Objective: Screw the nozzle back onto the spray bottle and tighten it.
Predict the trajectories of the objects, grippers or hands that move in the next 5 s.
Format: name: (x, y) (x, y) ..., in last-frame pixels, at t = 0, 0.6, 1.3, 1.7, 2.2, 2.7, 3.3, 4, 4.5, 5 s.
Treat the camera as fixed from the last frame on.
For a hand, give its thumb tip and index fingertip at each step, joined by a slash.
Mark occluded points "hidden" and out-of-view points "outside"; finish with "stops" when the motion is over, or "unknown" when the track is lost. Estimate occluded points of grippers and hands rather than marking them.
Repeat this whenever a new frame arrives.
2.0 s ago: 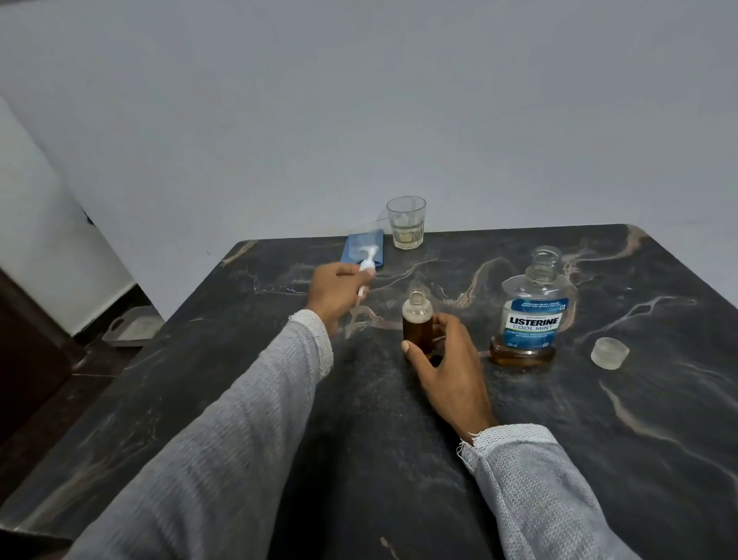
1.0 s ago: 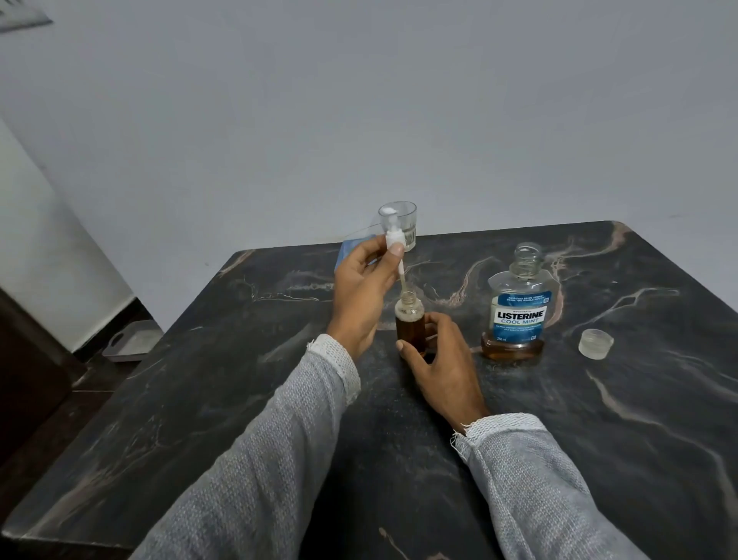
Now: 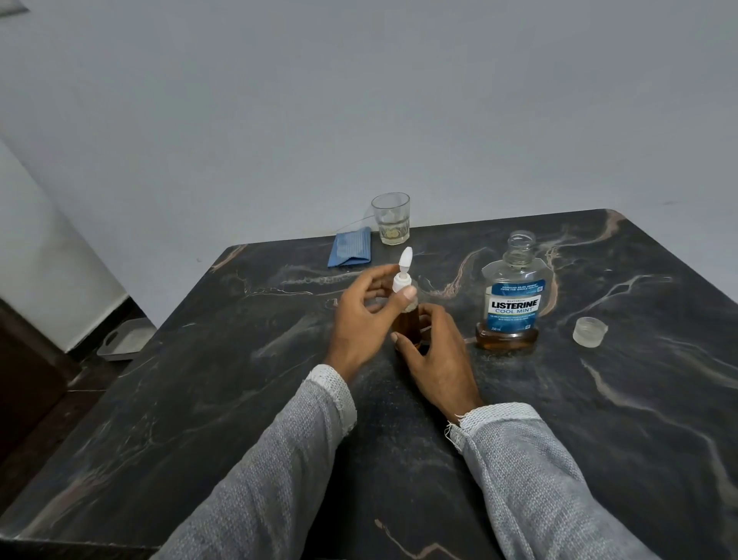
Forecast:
left hand: (410, 288)/(400, 263) (406, 282)/(399, 266) (409, 285)/(397, 260) (418, 288)/(416, 269) (411, 286)/(413, 271) (404, 289)/(399, 266) (404, 284)/(408, 272) (391, 319)/(393, 310) (505, 338)/(472, 301) (513, 336)/(489, 314)
right hand: (394, 334)/(413, 311) (393, 334)/(412, 310) (394, 334)/(413, 310) (394, 334)/(414, 309) (393, 334)/(413, 310) (394, 334)/(412, 310) (395, 334)/(411, 309) (419, 334)/(431, 325) (566, 324)/(578, 325) (572, 336)/(590, 309)

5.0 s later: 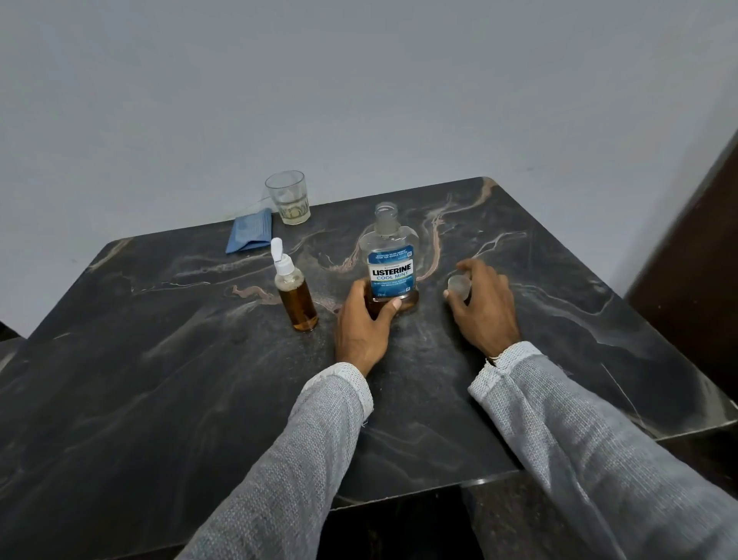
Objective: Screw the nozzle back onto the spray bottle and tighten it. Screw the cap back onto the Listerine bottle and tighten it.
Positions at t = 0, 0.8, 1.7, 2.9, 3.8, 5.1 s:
translucent Listerine cap: (459, 285) (411, 207) (387, 208) (385, 209) (389, 212) (388, 215)
left hand: (398, 299)/(378, 282) (397, 299)/(376, 279) (397, 299)/(376, 276) (398, 299)/(376, 276) (397, 300)/(376, 277) (376, 317)/(358, 289)
right hand: (447, 292)/(460, 267) (404, 215)/(400, 185) (363, 226)/(385, 197) (360, 212)/(388, 202) (368, 214)/(386, 203) (410, 267)/(429, 246)

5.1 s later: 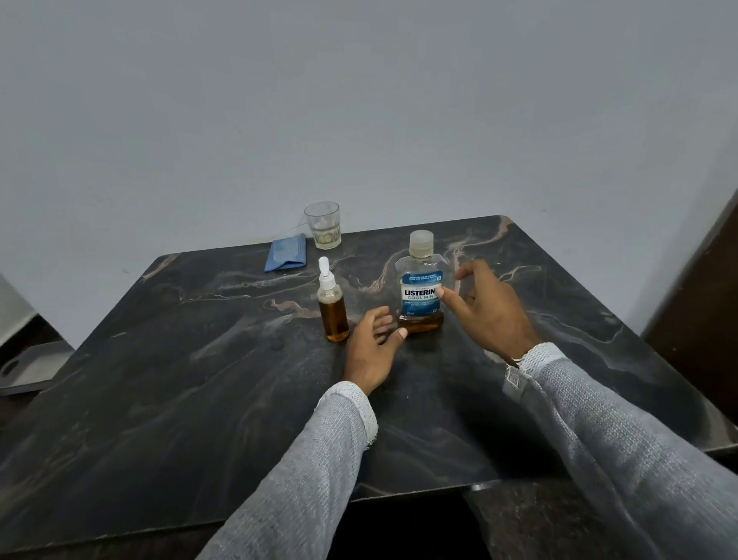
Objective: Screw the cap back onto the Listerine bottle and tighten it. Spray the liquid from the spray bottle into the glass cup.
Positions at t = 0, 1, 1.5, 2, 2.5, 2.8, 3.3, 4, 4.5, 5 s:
white pump nozzle: (325, 272) (325, 272) (325, 272) (325, 272) (325, 272) (325, 272) (332, 272) (345, 274) (375, 226) (375, 211)
small spray bottle of amber liquid: (333, 313) (333, 313) (333, 313) (333, 313) (333, 313) (333, 313) (341, 314) (350, 309) (373, 270) (372, 250)
Listerine bottle: (421, 288) (422, 289) (513, 270) (525, 263) (519, 270) stops
translucent Listerine cap: (421, 242) (423, 245) (522, 228) (535, 220) stops
left hand: (403, 333)/(387, 307) (395, 358)/(385, 325) (411, 354)/(399, 311) (409, 355)/(400, 308) (399, 352)/(389, 331) (349, 314)/(328, 319) (351, 303)/(323, 279) (336, 310)/(346, 289) (323, 240)/(308, 233) (342, 221)/(304, 210)
right hand: (439, 288)/(455, 271) (411, 316)/(426, 284) (490, 290)/(522, 276) (500, 284)/(533, 270) (478, 323)/(510, 305) (402, 328)/(419, 313) (358, 323)/(373, 287) (339, 311)/(344, 253) (361, 255)/(374, 213) (361, 236)/(373, 198)

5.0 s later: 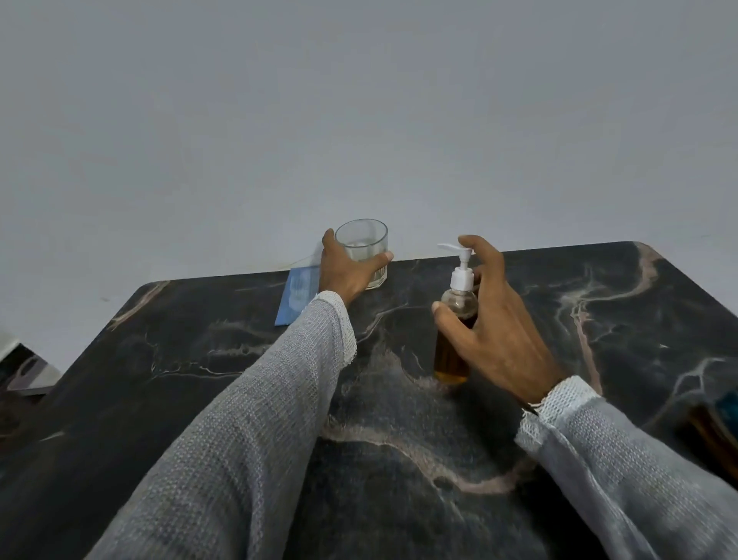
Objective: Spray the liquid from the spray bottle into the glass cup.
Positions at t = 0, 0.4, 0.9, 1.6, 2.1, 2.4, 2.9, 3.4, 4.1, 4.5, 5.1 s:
white pump nozzle: (462, 266) (473, 280) (520, 395) (439, 500) (445, 479) (470, 486) (421, 505) (458, 477) (482, 481) (522, 478) (532, 497)
small spray bottle of amber liquid: (454, 337) (469, 356) (508, 511) outside outside outside outside outside outside outside outside
clear glass cup: (363, 252) (368, 268) (382, 412) (376, 469) (378, 458) (382, 458) (377, 458) (379, 463) stops
left hand: (392, 253)/(335, 230) (396, 271)/(349, 243) (425, 443)/(351, 361) (437, 515)/(345, 409) (436, 507)/(341, 407) (435, 504)/(343, 410) (429, 503)/(343, 410) (438, 510)/(344, 413) (436, 510)/(345, 415) (435, 513)/(346, 420) (438, 515)/(349, 423)
right hand: (431, 305)/(460, 241) (442, 323)/(473, 247) (472, 430)/(514, 349) (409, 518)/(415, 446) (424, 490)/(428, 445) (445, 485)/(457, 449) (398, 499)/(407, 473) (432, 476)/(444, 440) (430, 491)/(477, 423) (439, 507)/(506, 416) (480, 551)/(507, 461)

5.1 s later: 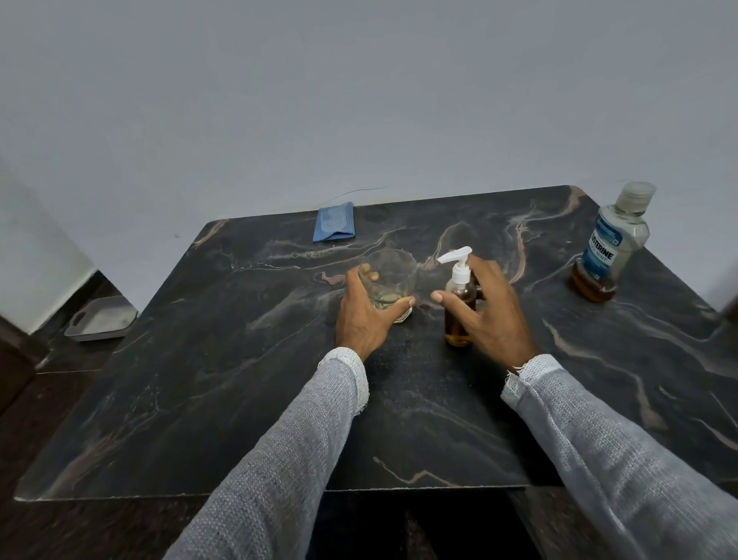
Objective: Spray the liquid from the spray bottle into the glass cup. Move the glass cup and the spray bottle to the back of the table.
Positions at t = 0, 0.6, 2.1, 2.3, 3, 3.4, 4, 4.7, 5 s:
white pump nozzle: (459, 263) (480, 270) (431, 168) (424, 159) stops
small spray bottle of amber liquid: (459, 313) (471, 314) (427, 206) (422, 196) stops
clear glass cup: (390, 284) (390, 285) (376, 199) (376, 191) stops
left hand: (419, 299)/(371, 266) (416, 300)/(371, 268) (395, 212)/(366, 201) (394, 201)/(364, 191) (393, 209)/(363, 195) stops
right hand: (436, 292)/(451, 257) (450, 315)/(473, 275) (419, 214)/(433, 192) (417, 206)/(429, 183) (414, 209)/(426, 193) (412, 210)/(426, 196) (412, 209)/(428, 199) stops

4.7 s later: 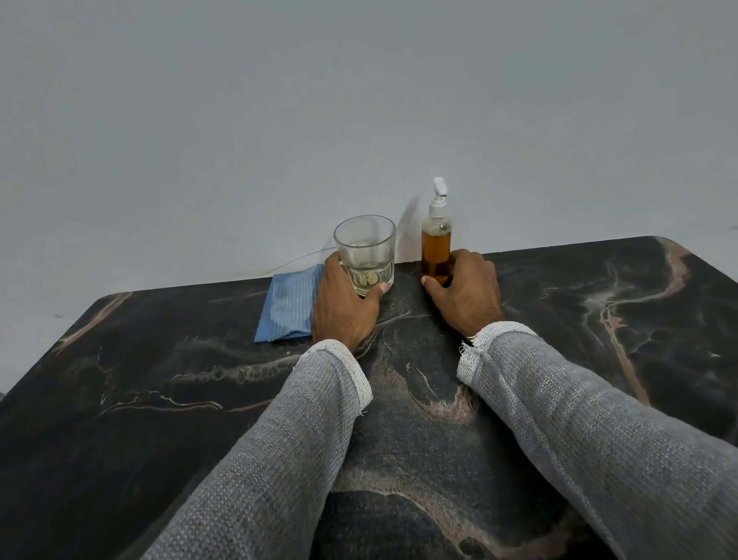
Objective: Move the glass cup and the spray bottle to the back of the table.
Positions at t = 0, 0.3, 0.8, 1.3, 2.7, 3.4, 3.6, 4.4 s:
Listerine bottle: outside outside outside outside outside outside outside (633, 338)
translucent Listerine cap: hidden hidden hidden hidden outside outside outside (696, 260)
left hand: (386, 283)/(343, 253) (386, 283)/(342, 253) (385, 283)/(343, 254) (379, 298)/(328, 247) outside/(516, 470) outside/(515, 476) outside/(510, 473) (468, 443)/(436, 371)
right hand: (423, 275)/(446, 263) (424, 274)/(447, 262) (424, 274)/(449, 260) (436, 276)/(468, 249) outside outside outside (639, 402)/(651, 350)

